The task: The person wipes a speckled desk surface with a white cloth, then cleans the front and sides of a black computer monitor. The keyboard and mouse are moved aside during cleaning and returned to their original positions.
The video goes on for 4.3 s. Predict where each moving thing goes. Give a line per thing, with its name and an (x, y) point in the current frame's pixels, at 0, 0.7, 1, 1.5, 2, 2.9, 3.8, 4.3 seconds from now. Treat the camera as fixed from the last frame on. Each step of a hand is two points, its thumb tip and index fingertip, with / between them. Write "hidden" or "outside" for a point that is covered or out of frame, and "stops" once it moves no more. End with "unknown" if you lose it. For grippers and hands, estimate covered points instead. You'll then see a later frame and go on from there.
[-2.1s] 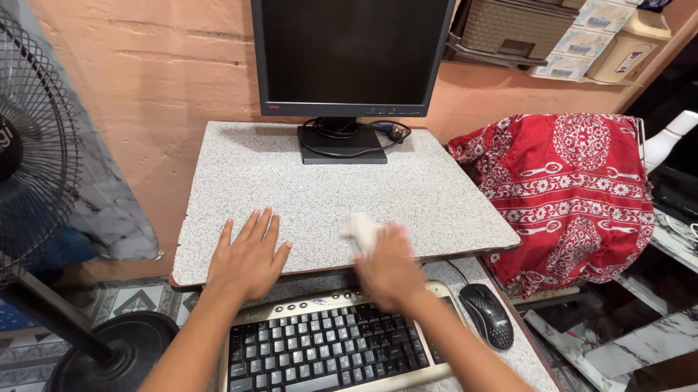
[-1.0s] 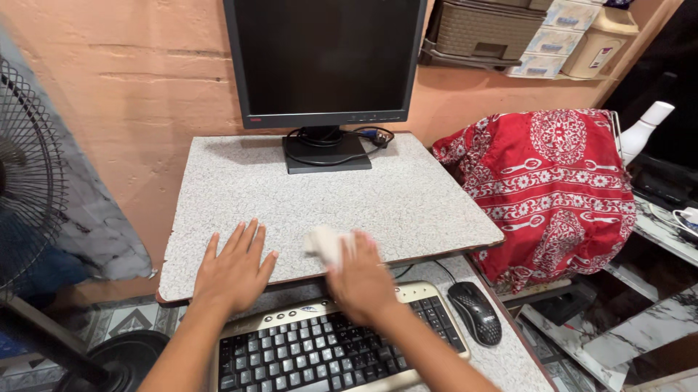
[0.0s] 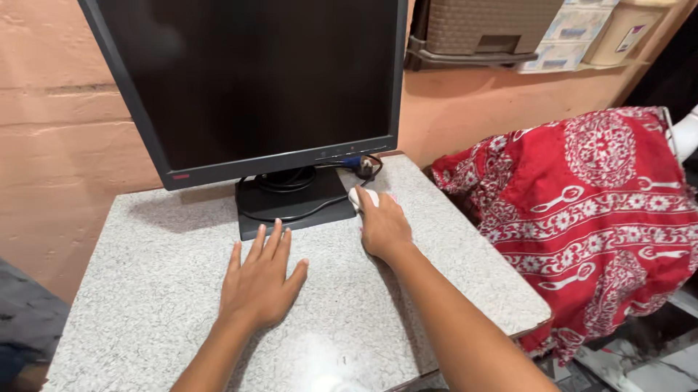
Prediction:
white cloth with pink trim: (364, 199) (316, 211) (300, 190) (359, 193) (275, 194) (380, 214) (431, 230) (328, 301)
left hand: (304, 263)/(285, 230) (254, 260)/(238, 221) (250, 263)/(236, 223) (256, 256)/(242, 227) (264, 254)/(245, 228) (266, 257)/(246, 229) (229, 330)/(216, 287) (216, 362)/(205, 316)
right hand: (367, 223)/(366, 191) (308, 232)/(303, 215) (313, 209)/(306, 209) (352, 218)/(350, 202) (297, 214)/(275, 200) (379, 232)/(387, 232) (428, 246)/(422, 214) (308, 335)/(314, 287)

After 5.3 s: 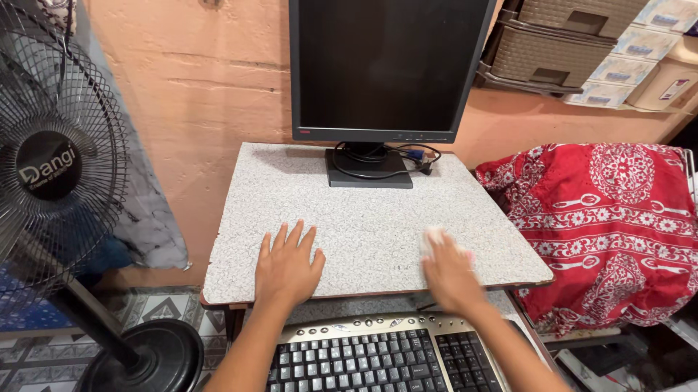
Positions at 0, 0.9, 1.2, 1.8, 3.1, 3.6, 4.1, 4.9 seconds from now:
white cloth with pink trim: (440, 243) (508, 249) (360, 245) (477, 253) (375, 241) (331, 187) (377, 189) (368, 179)
left hand: (319, 251)/(311, 227) (322, 249)/(313, 225) (322, 251)/(314, 228) (320, 249)/(308, 224) (394, 256)/(385, 229) (339, 196)/(326, 181) (382, 204)/(369, 183) (372, 190)/(368, 166)
right hand: (426, 255)/(434, 231) (489, 258)/(506, 235) (341, 269)/(347, 239) (484, 251)/(478, 232) (445, 231)/(456, 213) stops

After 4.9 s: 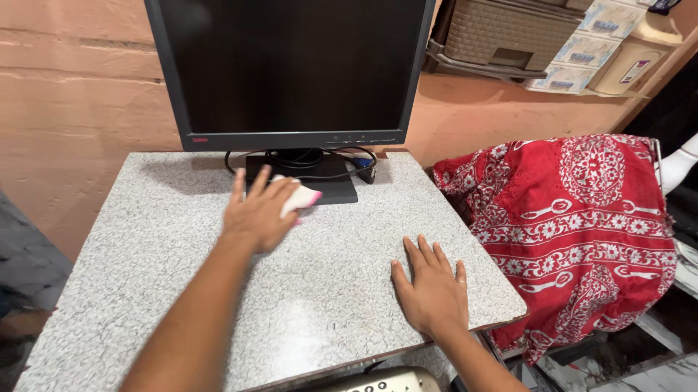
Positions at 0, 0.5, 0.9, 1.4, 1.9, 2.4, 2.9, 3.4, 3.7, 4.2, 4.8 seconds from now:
white cloth with pink trim: (294, 197) (256, 189) (353, 195) (205, 227) (354, 301) (196, 314) (119, 217) (296, 93) outside outside outside
left hand: (300, 213)/(295, 179) (277, 207)/(257, 179) (372, 223)/(370, 200) (237, 248)/(215, 213) (395, 345)/(359, 279) (220, 332)/(204, 284) (77, 231)/(83, 221) (178, 44)/(257, 53) outside outside outside
right hand: (395, 266)/(410, 239) (396, 267)/(412, 240) (396, 267)/(411, 239) (395, 270)/(410, 242) (398, 272)/(413, 244) (404, 288)/(412, 258) (346, 338)/(350, 288) (364, 43)/(349, 73) outside outside outside

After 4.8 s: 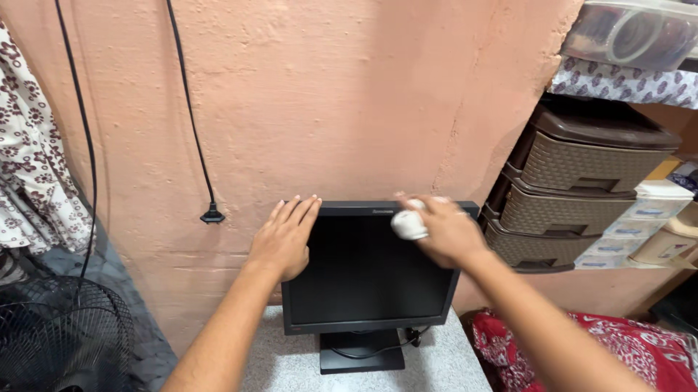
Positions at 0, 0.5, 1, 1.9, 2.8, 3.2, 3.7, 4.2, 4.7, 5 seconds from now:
white cloth with pink trim: (411, 221) (358, 221) (485, 228) (450, 296) (296, 213) (297, 261) (297, 271) (314, 313) (327, 242) (332, 294)
left hand: (298, 244)/(314, 199) (300, 246)/(317, 199) (307, 248)/(317, 198) (381, 245)/(392, 199) (226, 271)/(227, 217) (220, 309)/(220, 260) (235, 333)/(235, 283) (225, 335)/(241, 281) (259, 324)/(262, 272) (257, 333)/(273, 283)
right hand: (420, 237)/(404, 198) (352, 237)/(338, 201) (498, 238)/(481, 211) (434, 320)/(418, 287) (276, 227)/(276, 191) (280, 300)/(271, 279) (312, 307)/(277, 298) (329, 349)/(294, 335) (324, 271)/(304, 242) (329, 320)/(302, 299)

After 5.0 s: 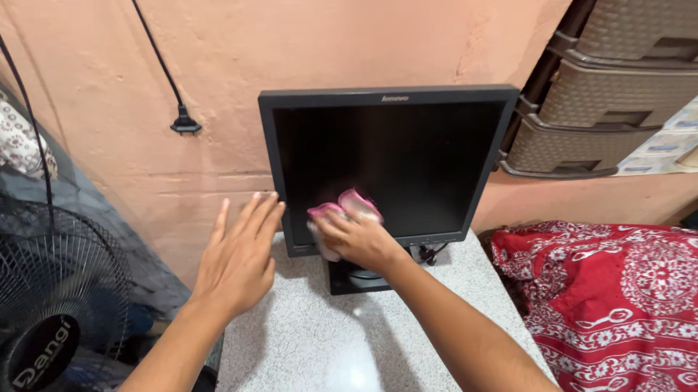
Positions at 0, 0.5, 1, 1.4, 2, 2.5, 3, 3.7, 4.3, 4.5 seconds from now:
white cloth with pink trim: (342, 218) (371, 165) (464, 248) (412, 143) (474, 149) (320, 170) (465, 190) (352, 206) (354, 236) (328, 254)
left hand: (264, 257)/(276, 203) (296, 250)/(317, 200) (279, 268)/(311, 219) (309, 214)/(321, 148) (309, 207)/(329, 139) (301, 221)/(284, 158) (296, 243)/(274, 183) (299, 269)/(275, 217) (291, 284)/(275, 234) (281, 291)/(273, 248)
right hand: (341, 244)/(311, 224) (369, 185)/(350, 164) (457, 257)/(444, 234) (425, 161)/(431, 140) (477, 159)/(488, 139) (330, 193)/(327, 165) (469, 195)/(484, 181) (367, 222)/(361, 201) (355, 248)/(361, 231) (334, 270)/(325, 255)

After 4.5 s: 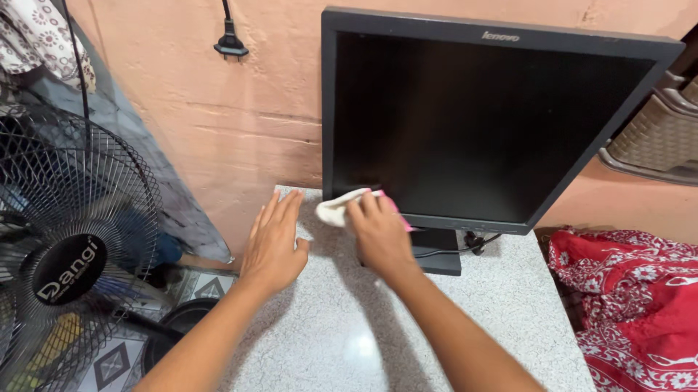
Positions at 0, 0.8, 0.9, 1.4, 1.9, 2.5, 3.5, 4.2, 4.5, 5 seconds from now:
white cloth with pink trim: (358, 209) (446, 220) (437, 225) (438, 233) (486, 178) (634, 12) (541, 131) (513, 180) (601, 61) (544, 222)
left hand: (300, 242)/(297, 193) (327, 224)/(305, 176) (327, 225)/(308, 176) (316, 234)/(309, 181) (421, 112)/(470, 34) (505, 81)/(504, 17) (495, 101)/(492, 30) (427, 140)/(471, 42) (322, 152)/(318, 61) (276, 230)/(284, 160)
right hand: (363, 228)/(354, 210) (448, 231)/(461, 218) (442, 240)/(451, 220) (432, 259)/(434, 232) (506, 188)/(510, 173) (661, 39)/(663, 22) (546, 170)/(552, 134) (504, 194)/(488, 186) (626, 97)/(608, 67) (553, 248)/(558, 223)

